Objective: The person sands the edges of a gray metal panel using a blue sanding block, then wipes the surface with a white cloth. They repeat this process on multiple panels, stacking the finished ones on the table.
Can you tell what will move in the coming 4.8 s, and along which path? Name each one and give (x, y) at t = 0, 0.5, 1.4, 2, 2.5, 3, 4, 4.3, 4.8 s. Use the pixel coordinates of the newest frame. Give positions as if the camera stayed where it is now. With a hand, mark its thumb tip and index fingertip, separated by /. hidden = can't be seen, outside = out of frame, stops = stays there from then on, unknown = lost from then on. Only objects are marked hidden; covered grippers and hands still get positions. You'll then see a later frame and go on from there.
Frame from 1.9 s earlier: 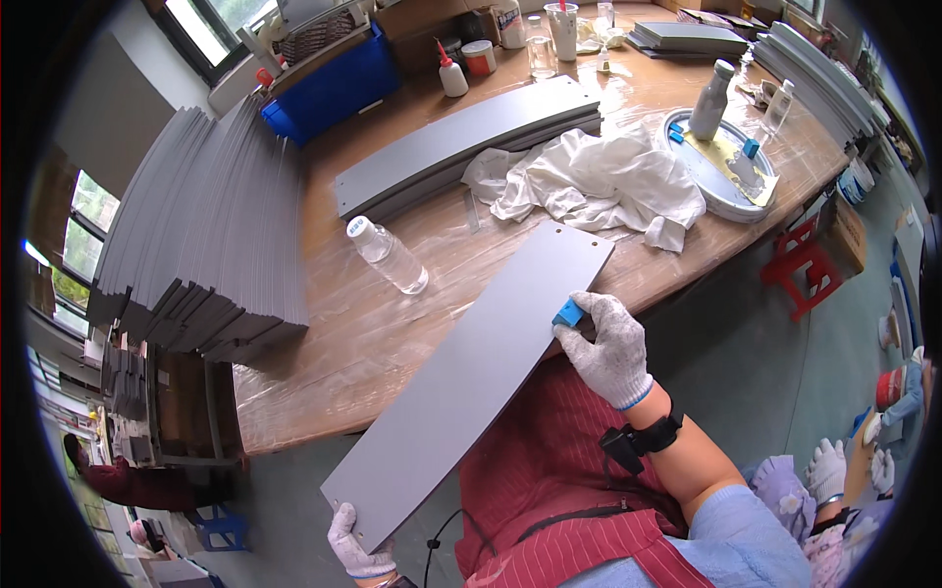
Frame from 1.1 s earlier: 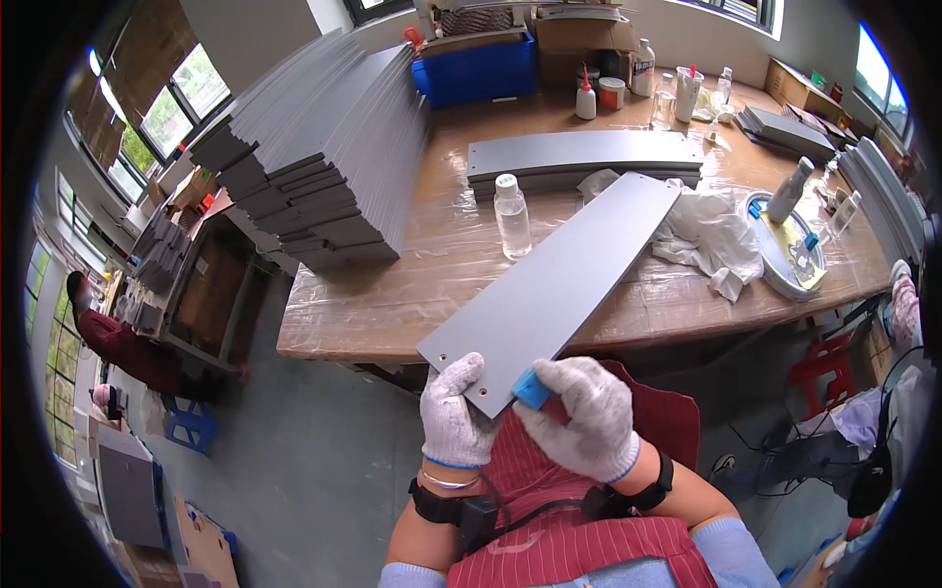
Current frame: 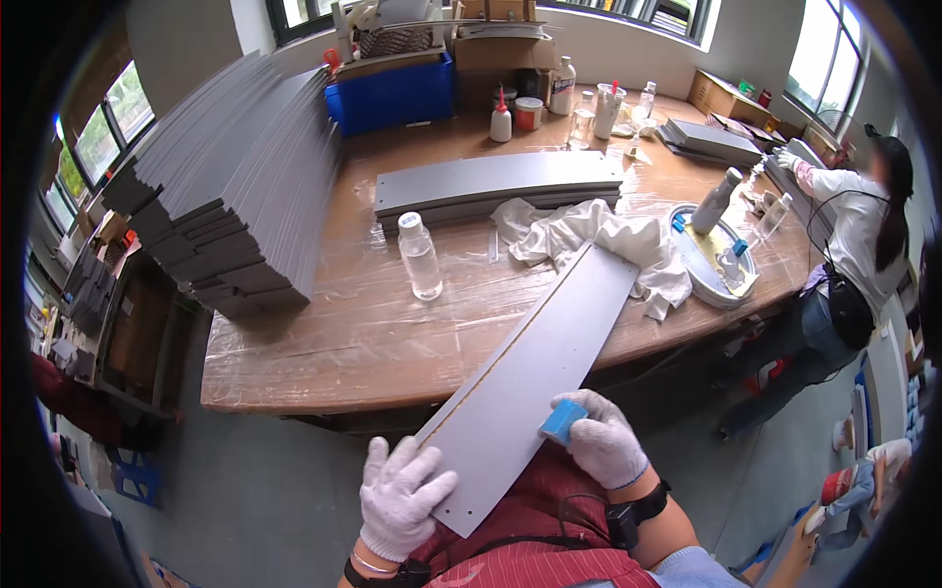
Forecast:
long gray panel: (530, 385) (498, 368) (311, 268) (237, 162) (252, 145) stops
blue sanding block: (562, 422) (488, 428) (694, 303) (722, 327) (677, 325) (717, 308) (730, 282) (734, 273) (734, 273)
clear plastic bottle with white cap: (419, 257) (419, 257) (419, 257) (419, 257) (419, 257) (419, 257) (310, 264) (332, 247) (332, 247)
thin metal scraper blade: (493, 245) (493, 245) (493, 245) (493, 245) (493, 245) (493, 245) (493, 245) (484, 268) (470, 300)
left hand: (435, 495)/(444, 473) (384, 456)/(395, 437) (249, 495)/(258, 467) (172, 240)/(178, 234) (214, 204)/(200, 202) (295, 242)/(259, 221) (338, 282)/(306, 270) (392, 263)/(366, 246) (400, 234)/(387, 230)
right hand: (575, 426)/(556, 402) (491, 431)/(475, 419) (708, 305)/(697, 296) (731, 333)/(725, 322) (691, 329)/(685, 321) (708, 309)/(721, 303) (692, 263)/(708, 239) (496, 252)/(503, 248) (487, 306)/(490, 304)

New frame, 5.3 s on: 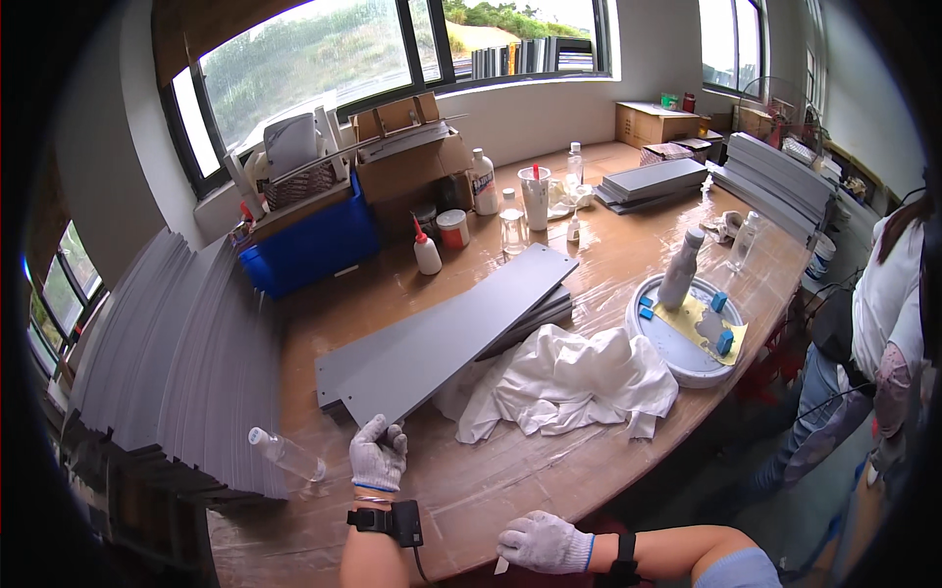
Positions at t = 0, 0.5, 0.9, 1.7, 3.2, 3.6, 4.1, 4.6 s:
long gray panel: (456, 335) (507, 503) (516, 513) (521, 510) (515, 516) stops
thin metal scraper blade: (502, 564) (570, 500) (598, 467) (658, 436) (647, 439) (656, 436) (631, 432) (621, 432)
left hand: (375, 419)/(376, 421) outside outside outside outside outside stops
right hand: (514, 559)/(503, 550) (571, 518)/(569, 506) (604, 472)/(606, 471) (662, 443)/(664, 434) (654, 449)/(656, 439) (656, 448)/(658, 437) (628, 449)/(628, 437) (615, 451)/(612, 440)

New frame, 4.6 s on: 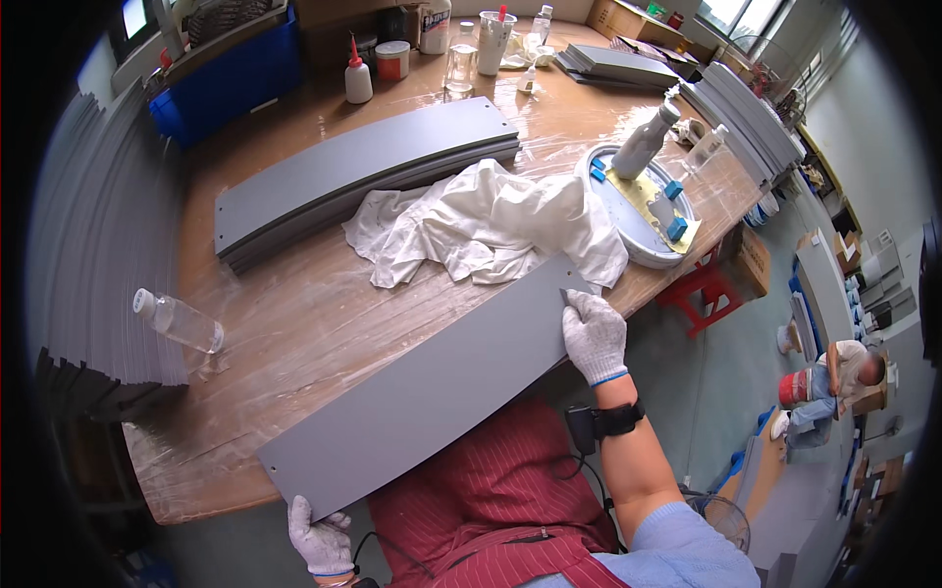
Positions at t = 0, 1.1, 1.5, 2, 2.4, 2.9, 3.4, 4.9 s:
long gray panel: (439, 388) (419, 405) stops
thin metal scraper blade: (565, 294) (472, 329) (446, 343) (467, 340) (450, 362) (302, 450) hidden (449, 360)
left hand: (294, 496)/(303, 493) (280, 517)/(307, 499) (283, 518)/(308, 498) (284, 515)/(309, 498) (285, 516)/(311, 496) (292, 516)/(321, 494) (290, 520)/(323, 492) (257, 517)/(247, 503)
right hand: (556, 315)/(554, 302) (471, 351)/(462, 336) (449, 365)/(439, 349) (465, 361)/(456, 348) (476, 386)/(461, 370) (333, 462)/(317, 453) (302, 483)/(291, 475) (465, 376)/(462, 367)

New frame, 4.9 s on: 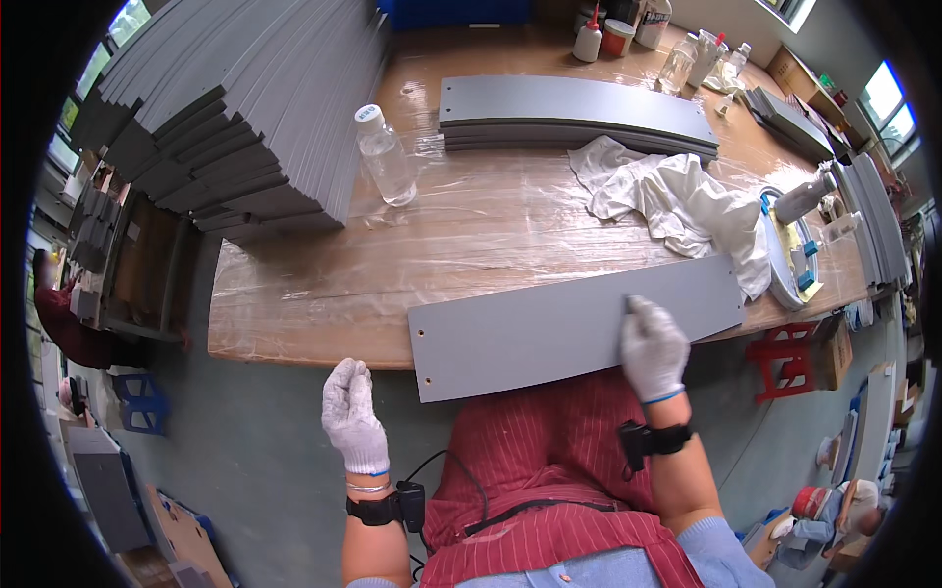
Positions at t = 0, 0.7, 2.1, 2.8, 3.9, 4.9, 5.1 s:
long gray panel: (581, 329) (602, 322) (547, 325) (562, 313) (557, 317) stops
thin metal scraper blade: (629, 301) (578, 354) (586, 273) hidden (444, 373) (448, 382) (427, 380)
left hand: (355, 379)/(349, 362) (431, 383)/(434, 349) (337, 339)/(394, 317) (347, 341)/(402, 315) (332, 357)/(392, 318) (331, 355)/(387, 317) (328, 350)/(383, 320)
right hand: (636, 320)/(637, 311) (621, 377)/(618, 353) (584, 288)/(583, 286) (411, 328)/(399, 315) (419, 377)/(400, 367) (438, 403)/(424, 394) (432, 389)/(419, 373)

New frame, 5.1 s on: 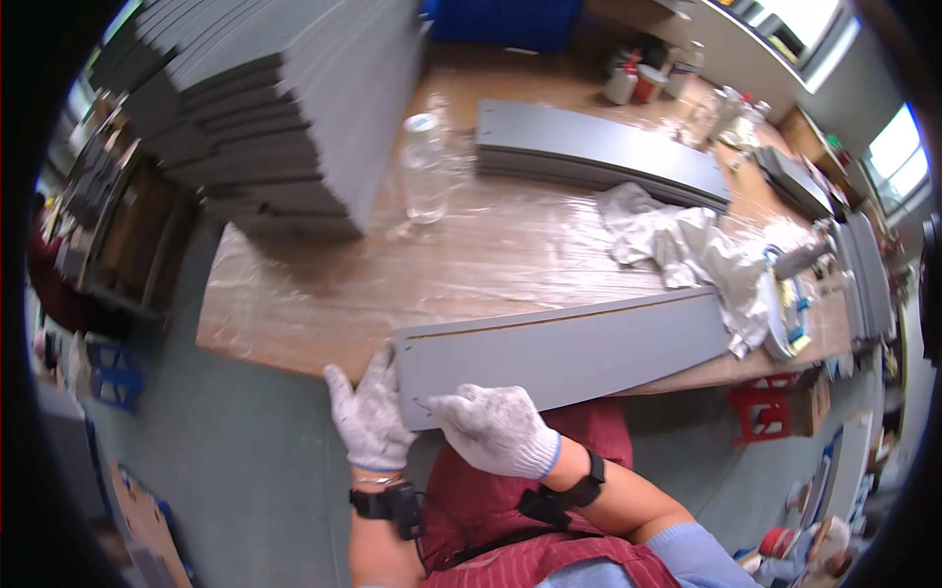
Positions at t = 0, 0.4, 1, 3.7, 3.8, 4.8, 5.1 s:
long gray panel: (567, 357) (551, 384) (533, 358) (539, 351) (541, 353) (544, 364) (546, 362)
thin metal scraper blade: (422, 401) hidden hidden (625, 258) stops
left hand: (333, 363)/(395, 339) (373, 411)/(349, 362) (359, 345)/(329, 317) (367, 346)/(332, 323) (367, 346)/(332, 324) (361, 354)/(331, 329) unknown
right hand: (446, 416)/(434, 398) (556, 343)/(554, 330) (552, 378)/(547, 360) (791, 333)/(799, 335) stops

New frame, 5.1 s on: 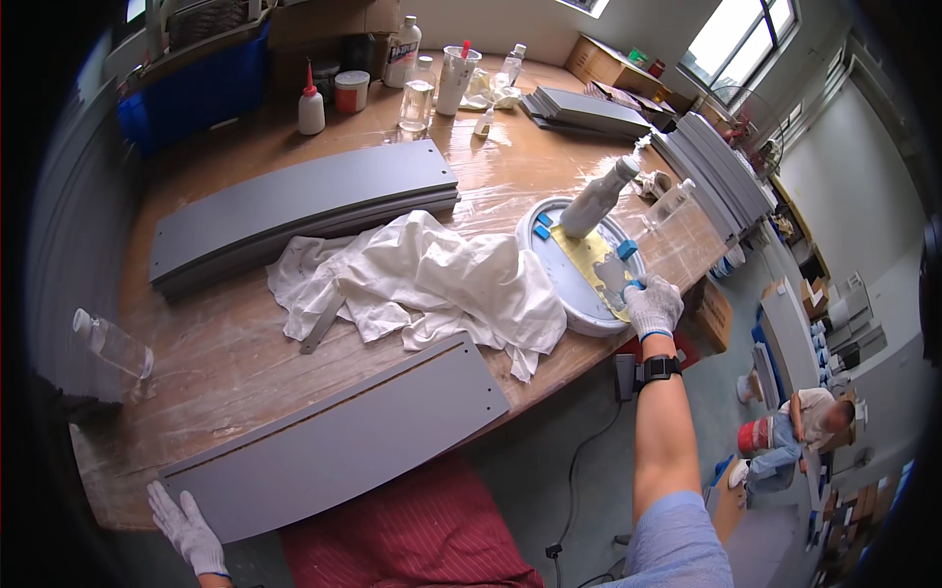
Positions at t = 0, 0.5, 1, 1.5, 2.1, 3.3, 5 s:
long gray panel: (342, 441) (340, 439) (312, 446) (288, 467) (259, 493) (272, 485) (274, 507)
blue sanding block: (634, 288) (628, 273) (500, 317) (390, 346) hidden (384, 302) hidden
right hand: (630, 290)/(638, 283) (644, 276)/(632, 264) (512, 315)/(498, 284) (405, 354)/(385, 342) (426, 335)/(408, 323) (406, 309)/(394, 291) (456, 464)/(405, 426)

